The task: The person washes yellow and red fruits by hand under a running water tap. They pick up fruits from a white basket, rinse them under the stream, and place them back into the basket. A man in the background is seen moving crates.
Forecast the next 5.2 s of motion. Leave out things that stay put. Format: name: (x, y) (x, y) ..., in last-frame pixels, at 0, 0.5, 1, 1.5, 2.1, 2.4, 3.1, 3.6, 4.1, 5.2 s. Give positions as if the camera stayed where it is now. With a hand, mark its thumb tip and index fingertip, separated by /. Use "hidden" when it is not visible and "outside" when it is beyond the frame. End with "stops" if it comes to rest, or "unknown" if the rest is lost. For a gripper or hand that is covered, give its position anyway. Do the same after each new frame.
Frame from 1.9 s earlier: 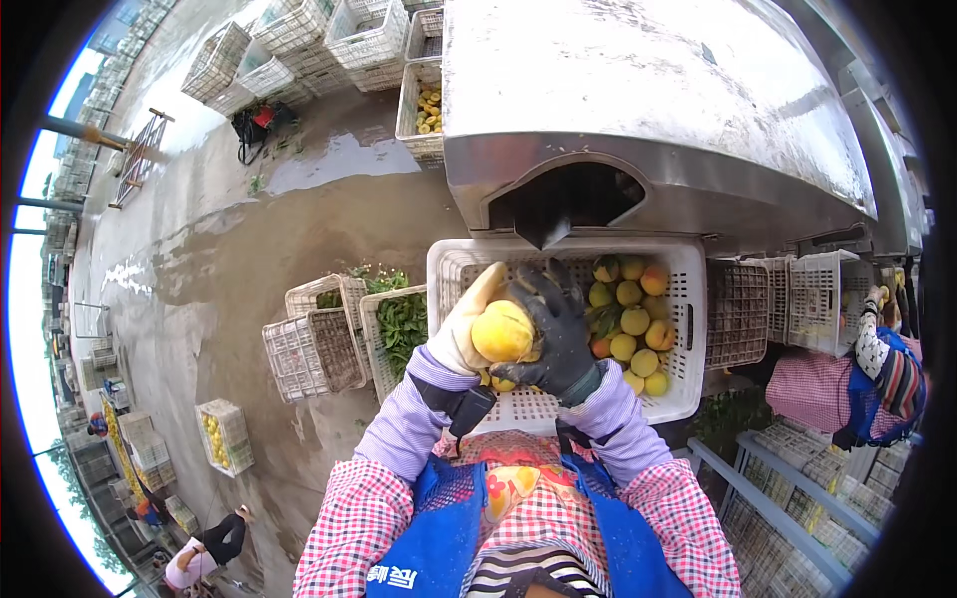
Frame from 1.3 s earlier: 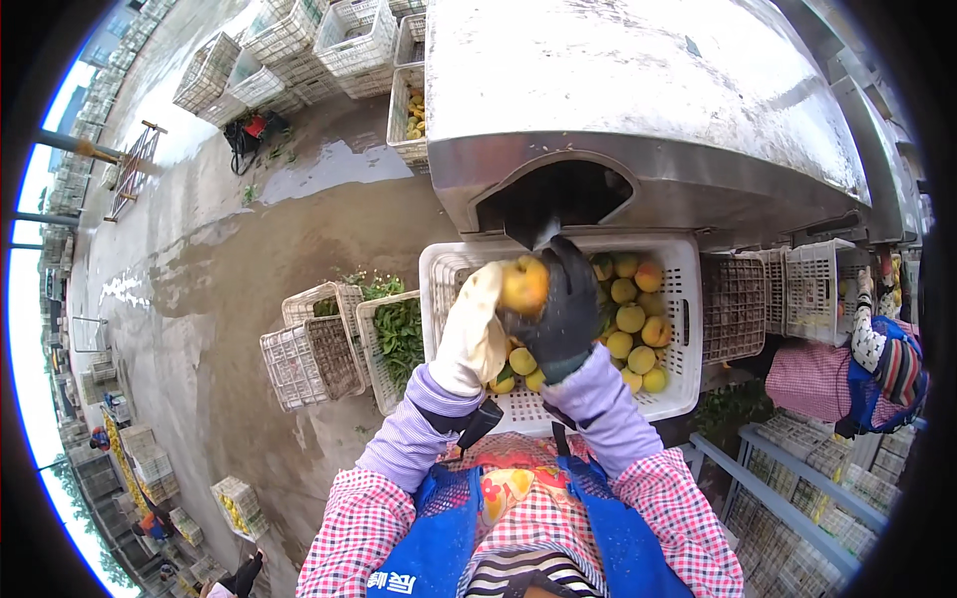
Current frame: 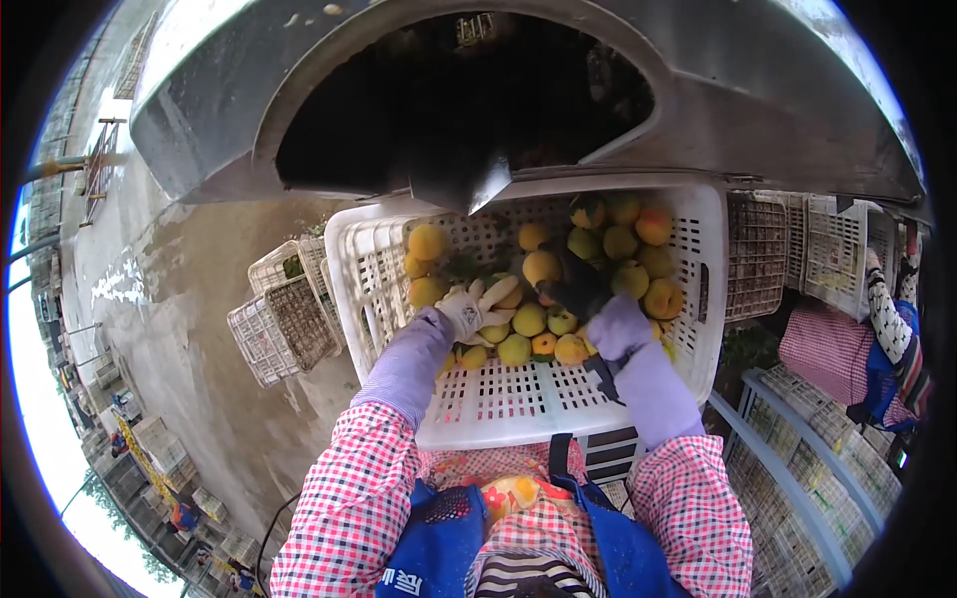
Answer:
pale orange peach: (541, 269) (549, 321) (513, 348) (457, 154) hidden hidden hidden hidden hidden hidden
golden peach: hidden hidden (422, 325) (372, 347) (441, 324) (450, 163) hidden hidden hidden hidden
yellow peach: hidden (495, 309) (415, 378) (325, 381) (321, 389) (331, 343) (419, 317) (447, 117) hidden hidden
red and yellow peach: hidden (457, 357) (440, 444) (372, 434) (351, 473) (362, 418) (407, 424) (411, 335) (414, 330) hidden
left hand: (483, 345)/(511, 316) (503, 328)/(497, 290) (406, 426)/(415, 310) (272, 403)/(346, 324) (253, 419)/(376, 338) (278, 362)/(360, 310) (343, 344)/(437, 305) (347, 270)/(405, 250) (357, 266)/(416, 245) (518, 256)/(467, 241)
right hand: (546, 301)/(547, 258) (539, 362)/(553, 279) (477, 392)/(531, 297) (444, 169)/(482, 115) (433, 398)/(444, 259) (420, 186)/(477, 122) (403, 369)/(409, 263) (401, 141)/(455, 104) (422, 388)/(425, 279) (553, 268)/(556, 250)

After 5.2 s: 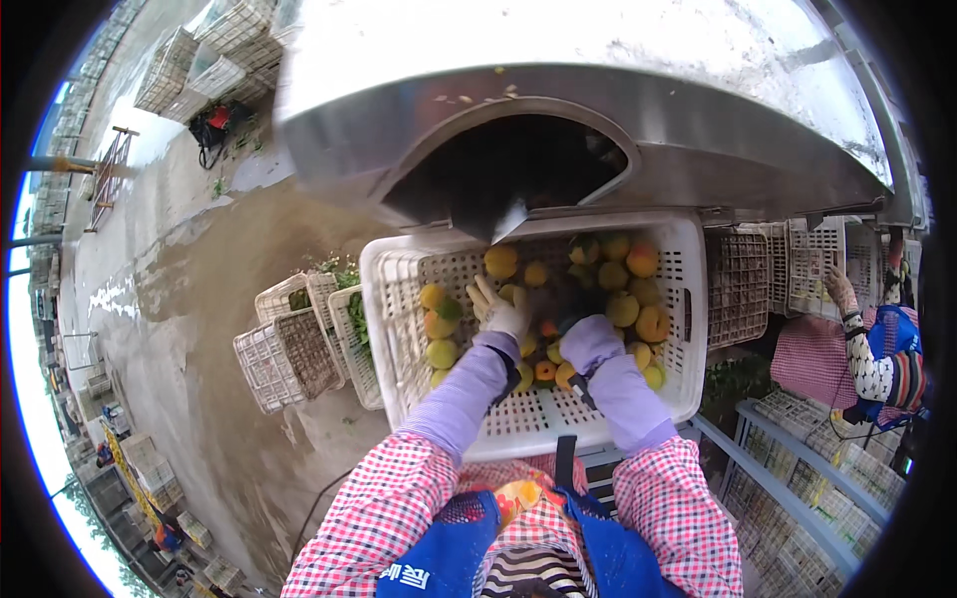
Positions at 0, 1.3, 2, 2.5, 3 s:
golden peach: (501, 260) (398, 284) (389, 302) (479, 278) hidden
yellow peach with red blush: hidden (441, 359) (420, 373) (441, 354) (433, 314)
left hand: (522, 291)/(475, 277) (459, 312)/(398, 259) (433, 332)/(387, 269) (448, 299)/(469, 264) (393, 283)/(429, 266)
right hand: (553, 301)/(555, 285) (467, 279)/(521, 203) (469, 243)/(483, 177) (451, 318)/(509, 221) (504, 232)/(515, 237)

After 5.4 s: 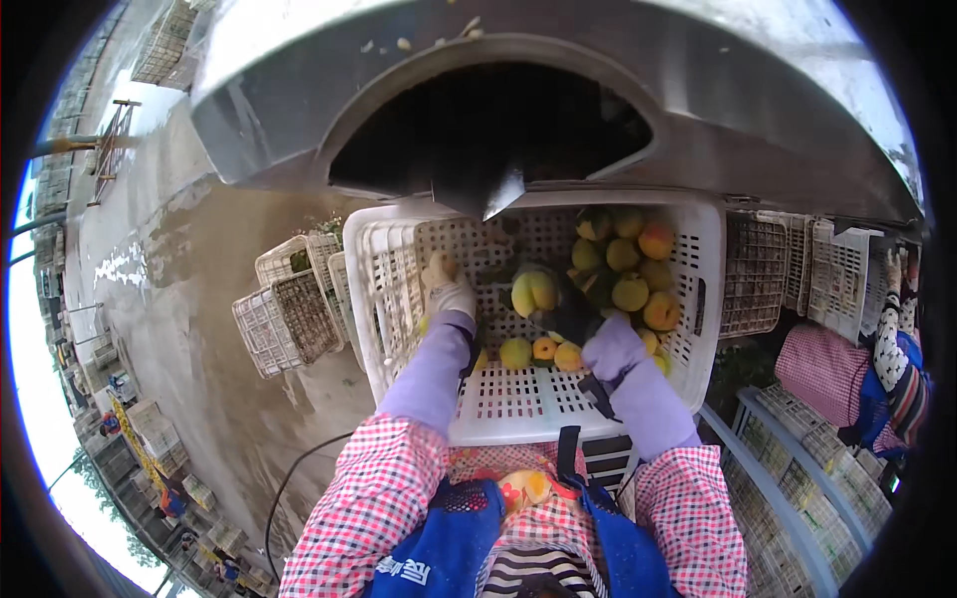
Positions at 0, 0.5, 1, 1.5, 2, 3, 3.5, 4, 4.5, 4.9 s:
yellow-green peach: (534, 293) (523, 329) (475, 139) hidden hidden hidden hidden hidden hidden hidden
orange-red peach: (440, 271) (454, 299) (393, 309) (433, 342) (479, 212) hidden hidden hidden hidden hidden
pale yellow peach: hidden (462, 377) (403, 378) (397, 415) (397, 359) (430, 319) (482, 185) hidden hidden hidden
yellow peach: (516, 353) (516, 353) (516, 353) (516, 353) (516, 353) (516, 353) (516, 353) (516, 353) (511, 332) (525, 320)
green peach: hidden hidden hidden hidden hidden (418, 339) (418, 339) (418, 339) (457, 311) (446, 310)
yellow peach with long leaf: hidden hidden hidden hidden hidden (406, 407) (406, 407) (441, 370) (463, 347) (474, 335)
left hand: (459, 270)/(435, 253) (482, 350)/(477, 288) (370, 301)/(389, 263) (378, 341)/(434, 266) (364, 286)/(408, 242) (247, 311)/(261, 281) (367, 279)/(392, 237) (453, 320)/(428, 317) (479, 317)/(444, 294) (479, 307)/(448, 273)
right hand: (528, 317)/(534, 268) (494, 377)/(545, 284) (441, 158)/(484, 108) (429, 388)/(443, 292) (458, 228)/(506, 182) (406, 365)/(428, 282) (453, 206)/(515, 144) (490, 276)/(503, 241) (517, 347)/(512, 307) (517, 354)/(532, 284)

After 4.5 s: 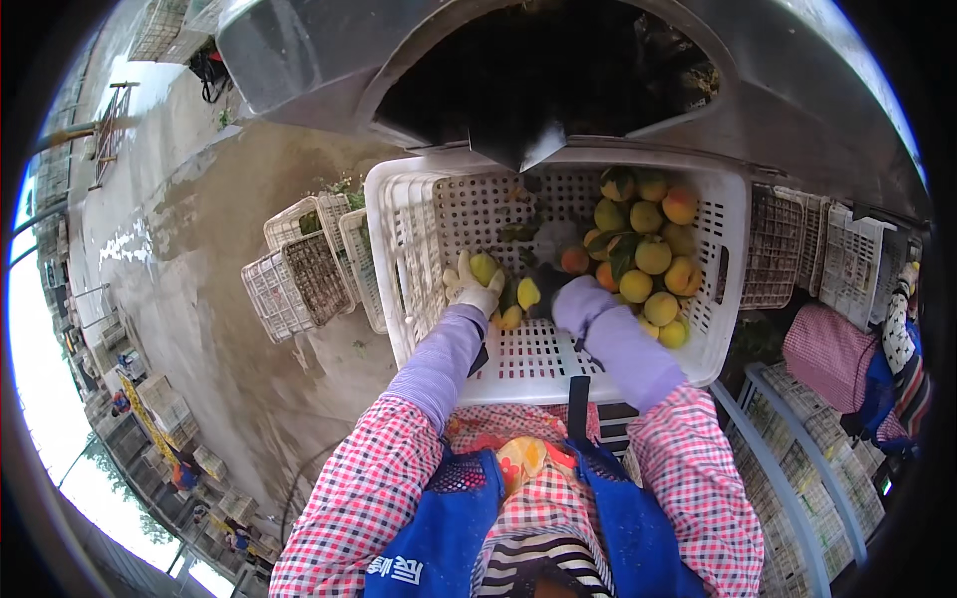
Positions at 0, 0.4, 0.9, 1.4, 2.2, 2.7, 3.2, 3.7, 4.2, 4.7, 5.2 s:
yellow peach: (529, 293) (554, 285) (527, 242) hidden hidden hidden hidden hidden hidden hidden hidden
green peach: (481, 269) (479, 267) outside hidden hidden (472, 23) hidden hidden hidden hidden hidden
yellow peach with long leaf: (484, 307) (494, 295) (427, 346) (423, 353) (455, 347) (439, 263) (485, 267) (519, 43) hidden hidden hidden
left hand: (498, 277)/(461, 253) (500, 266)/(467, 232) (405, 312)/(438, 255) (366, 296)/(439, 250) (438, 241)/(481, 180) (385, 196)/(428, 181) (494, 274)/(492, 195) (451, 248)/(462, 234) (486, 270)/(488, 271) (476, 257)/(471, 242) (547, 215)/(492, 186)
right hand: (536, 308)/(530, 267) (544, 315)/(559, 243) (491, 226)/(561, 158) (453, 168)/(514, 76) (467, 274)/(548, 168) (458, 97)/(517, 50) (451, 325)/(502, 208) (475, 101)/(529, 51) (629, 252)/(647, 228) (619, 236)/(624, 205) (631, 250)/(636, 224)

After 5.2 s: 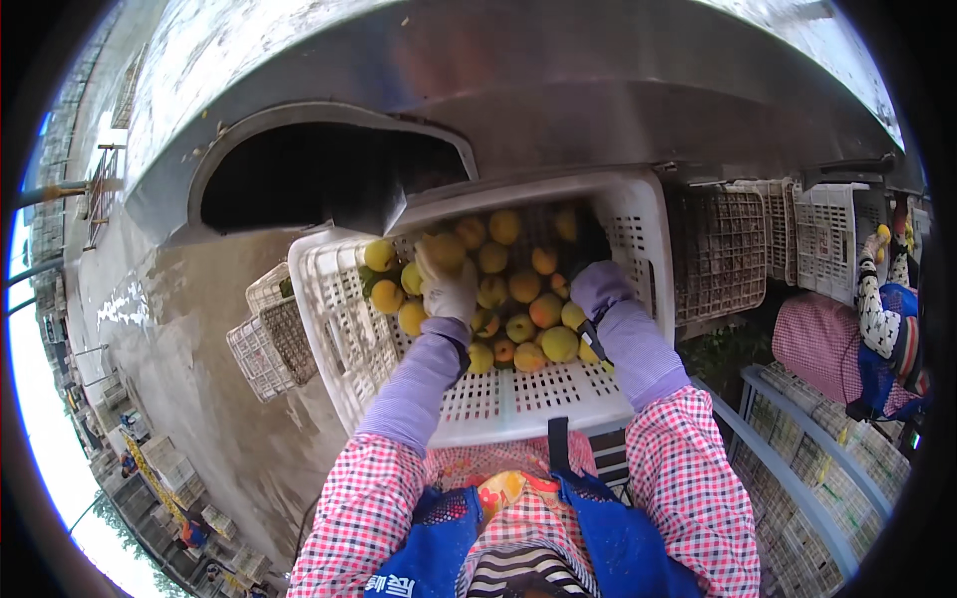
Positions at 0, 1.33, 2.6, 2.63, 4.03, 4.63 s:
yellow-green peach: hidden (547, 293) (379, 187) (383, 180) hidden hidden
yellow peach: (443, 251) (487, 236) (299, 354) (299, 353) hidden hidden
yellow-green peach: hidden (490, 288) (339, 413) (337, 412) (323, 350) (355, 329)
left hand: (473, 262)/(418, 243) (494, 249)/(471, 221) (307, 373)/(292, 311) (304, 371)/(291, 311) (284, 297)/(323, 283) (301, 315)/(367, 277)
right hand: (573, 280)/(575, 252) (531, 326)/(552, 256) (376, 229)/(403, 171) (381, 235)/(407, 178) (365, 204)/(384, 127) (375, 385)/(344, 273)

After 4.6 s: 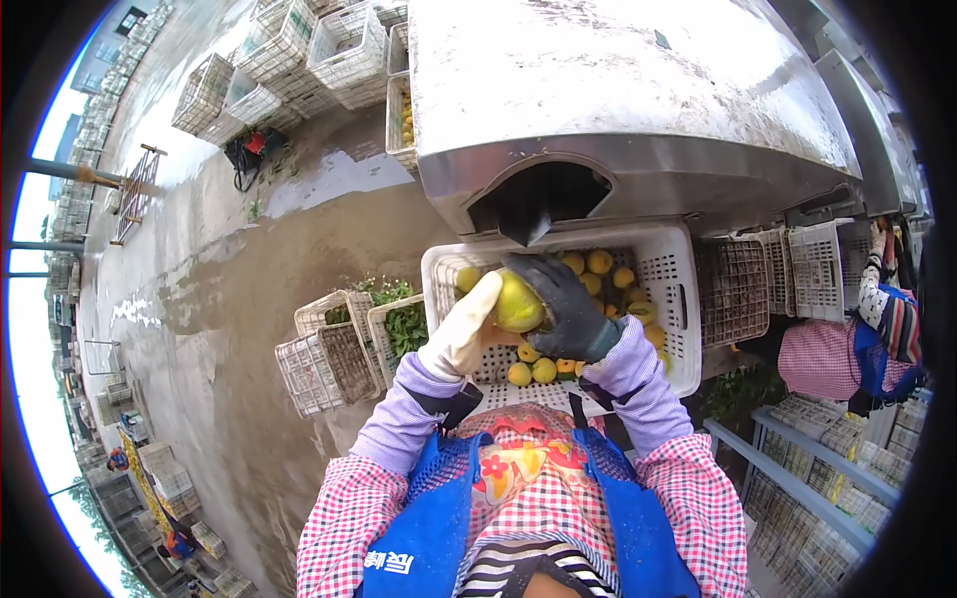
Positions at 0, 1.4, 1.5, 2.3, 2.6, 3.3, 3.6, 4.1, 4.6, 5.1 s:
green peach: hidden hidden hidden (500, 298) (486, 285) (486, 274) (528, 229) hidden hidden hidden
red and yellow peach: hidden hidden hidden (507, 349) (496, 351) (495, 336) (506, 332) (494, 303) (522, 281) (517, 266)
left hand: (495, 278)/(520, 270) (519, 334)/(505, 301) (516, 335)/(507, 300) (512, 327)/(496, 284) (494, 312)/(476, 256) (496, 302)/(468, 245) (502, 294)/(485, 251) (470, 270)/(452, 238) (495, 270)/(511, 246) (486, 254)/(511, 243)
right hand: (515, 348)/(515, 261) (567, 297)/(569, 281) (568, 303)/(568, 287) (540, 328)/(556, 282) (517, 323)/(545, 270) (491, 288)/(525, 227) (512, 250)/(541, 212) (491, 329)/(508, 256) (505, 315)/(547, 246) (503, 301)/(543, 237)

